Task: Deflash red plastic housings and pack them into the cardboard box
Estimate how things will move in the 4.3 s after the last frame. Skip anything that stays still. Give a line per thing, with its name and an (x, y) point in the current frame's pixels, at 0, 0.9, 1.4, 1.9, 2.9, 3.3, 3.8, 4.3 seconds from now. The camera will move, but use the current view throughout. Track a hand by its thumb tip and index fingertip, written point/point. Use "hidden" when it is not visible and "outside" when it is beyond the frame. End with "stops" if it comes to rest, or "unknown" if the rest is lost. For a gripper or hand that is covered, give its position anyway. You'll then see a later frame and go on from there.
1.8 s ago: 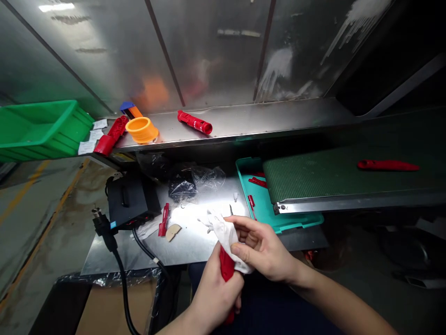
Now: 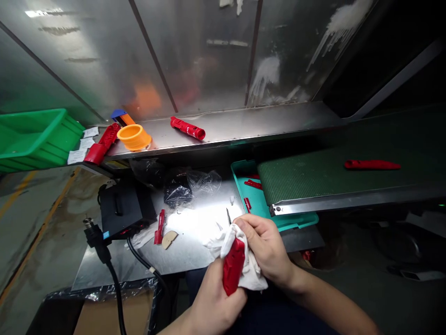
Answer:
red plastic housing: (233, 266) (243, 308) (253, 331) (248, 315) (245, 311) (258, 326) (300, 330) (285, 317)
white cloth glove: (244, 258) (244, 297) (241, 299) (258, 282) (257, 313) (270, 324) (321, 318) (305, 304)
left hand: (253, 285)/(245, 279) (243, 318)/(235, 312) (242, 324)/(238, 323) (246, 315)/(248, 297) (251, 317)/(241, 311) (252, 320)/(250, 312) (278, 325)/(279, 312) unknown
right hand: (235, 223)/(231, 242) (242, 284)/(230, 285) (251, 304)/(239, 288) (263, 278)/(262, 269) (262, 303)/(241, 296) (253, 303)/(244, 308) (298, 304)/(291, 307) (293, 286)/(278, 271)

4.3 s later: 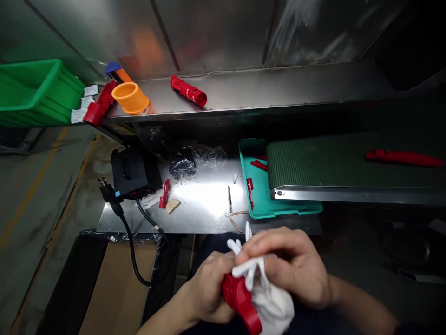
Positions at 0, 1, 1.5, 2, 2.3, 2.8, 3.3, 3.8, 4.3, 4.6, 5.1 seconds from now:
red plastic housing: (240, 300) (179, 225) (206, 256) (222, 282) (220, 290) (188, 229) (152, 221) (140, 227) (181, 229) (191, 231) (192, 233)
white cloth glove: (266, 293) (201, 243) (238, 268) (258, 286) (251, 299) (228, 224) (212, 206) stops
small white pad: (235, 179) (235, 179) (235, 179) (235, 179) (235, 179) (235, 179) (229, 178) (213, 184) (188, 204) (191, 208) (191, 214)
right hand: (261, 272)/(246, 255) (177, 223)/(173, 202) (209, 228)/(195, 227) (219, 241)/(212, 255) (210, 280)/(203, 273) (215, 207)/(214, 205) (224, 180)/(228, 175) (201, 182)/(207, 182) (181, 206)/(170, 197) (192, 211)/(178, 211) (190, 207)/(181, 212)

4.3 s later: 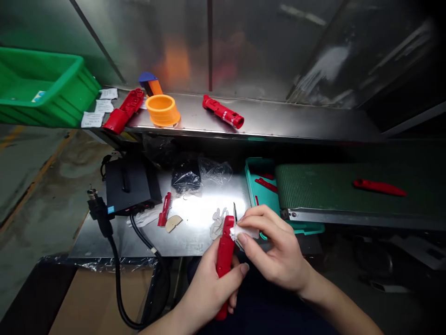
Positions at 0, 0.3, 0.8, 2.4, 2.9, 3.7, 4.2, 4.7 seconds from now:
red plastic housing: (224, 261) (234, 262) (235, 265) (261, 303) (263, 312) (267, 329) (171, 251) (129, 248)
small white pad: (240, 233) (245, 238) (251, 245) (276, 277) (277, 295) (281, 297) (222, 209) (229, 207)
left hand: (250, 260)/(238, 253) (258, 263)/(246, 251) (256, 265)/(247, 254) (250, 303)/(253, 304) unknown
right hand: (242, 237)/(236, 228) (254, 243)/(246, 244) (256, 240)/(252, 247) (274, 280)/(271, 294) (282, 311)/(272, 316) (278, 309)/(274, 324) (208, 208)/(210, 205) (172, 207)/(175, 210)

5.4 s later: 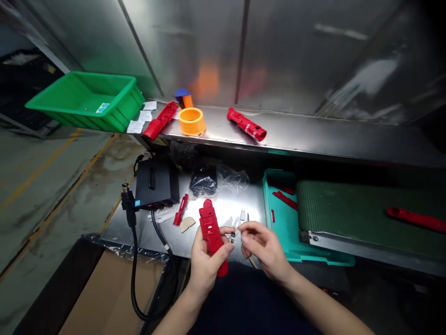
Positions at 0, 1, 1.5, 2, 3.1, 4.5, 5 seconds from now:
red plastic housing: (213, 237) (264, 255) (244, 254) (237, 239) (200, 235) (219, 249) (192, 234)
small cutting pliers: hidden hidden hidden hidden (248, 254) (232, 269) (241, 255)
small black insert: (233, 235) (265, 276) (247, 277) (253, 267) (200, 254) (221, 269) (193, 254)
left hand: (233, 242)/(222, 226) (260, 242)/(269, 231) (241, 242)/(251, 229) (250, 264)/(244, 230) (196, 220)/(209, 227) (216, 233)/(226, 239) (193, 223)/(199, 218)
right hand: (241, 240)/(238, 235) (275, 286)/(259, 280) (247, 282)/(245, 277) (256, 275)/(255, 261) (247, 258)/(247, 257) (245, 265)/(242, 257) (252, 253)/(249, 249)

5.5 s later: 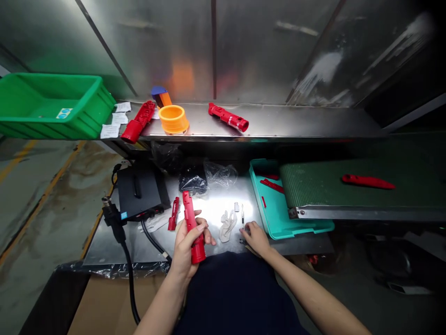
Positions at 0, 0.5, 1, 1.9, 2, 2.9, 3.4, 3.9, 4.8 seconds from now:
red plastic housing: (194, 228) (206, 247) (266, 248) (284, 278) (283, 278) (281, 270) stops
slim utility knife: (242, 216) (244, 225) (425, 254) (412, 309) (410, 309) (396, 295) stops
small cutting pliers: (245, 241) (252, 258) stops
left hand: (206, 225)/(201, 212) (211, 234)/(220, 233) (261, 232)/(278, 236) (336, 309)/(305, 248) (337, 309)/(302, 247) (328, 296)/(299, 238) (328, 294)/(301, 242) (325, 298)/(296, 241) (326, 300)/(304, 244)
right hand: (241, 232)/(244, 227) (239, 215)/(240, 213) (385, 242)/(357, 232) (322, 284)/(329, 286) (321, 283)/(329, 284) (317, 275)/(323, 274) (317, 271)/(323, 273) (321, 273)/(321, 280) (318, 272)/(318, 276)

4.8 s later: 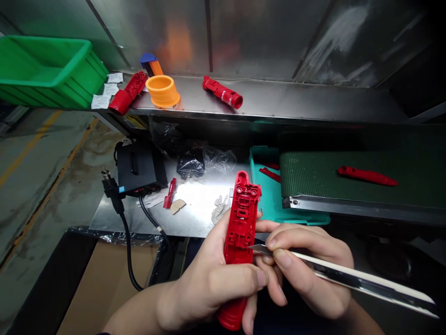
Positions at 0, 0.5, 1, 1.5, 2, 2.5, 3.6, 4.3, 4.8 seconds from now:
red plastic housing: (239, 246) (239, 245) (240, 245) (240, 245) (240, 247) (234, 230) (225, 223) (201, 263) (204, 270)
slim utility knife: (344, 276) (341, 275) (338, 272) (347, 281) (347, 279) (340, 283) (283, 295) (338, 302) (336, 298)
left hand: (273, 276)/(272, 225) (273, 275)/(274, 227) (273, 276)/(269, 224) (276, 276)/(269, 223) (276, 280)/(273, 228) (282, 258)/(260, 214) (278, 263)/(245, 215) (255, 244)/(241, 232) (259, 241)/(248, 228)
right hand: (273, 250)/(265, 251) (274, 253)/(269, 252) (271, 250)/(268, 249) (276, 253)/(271, 252) (275, 254)/(268, 258) (298, 277)/(294, 246) (254, 286)/(246, 273) (262, 268)/(264, 270) (262, 271)/(262, 274)

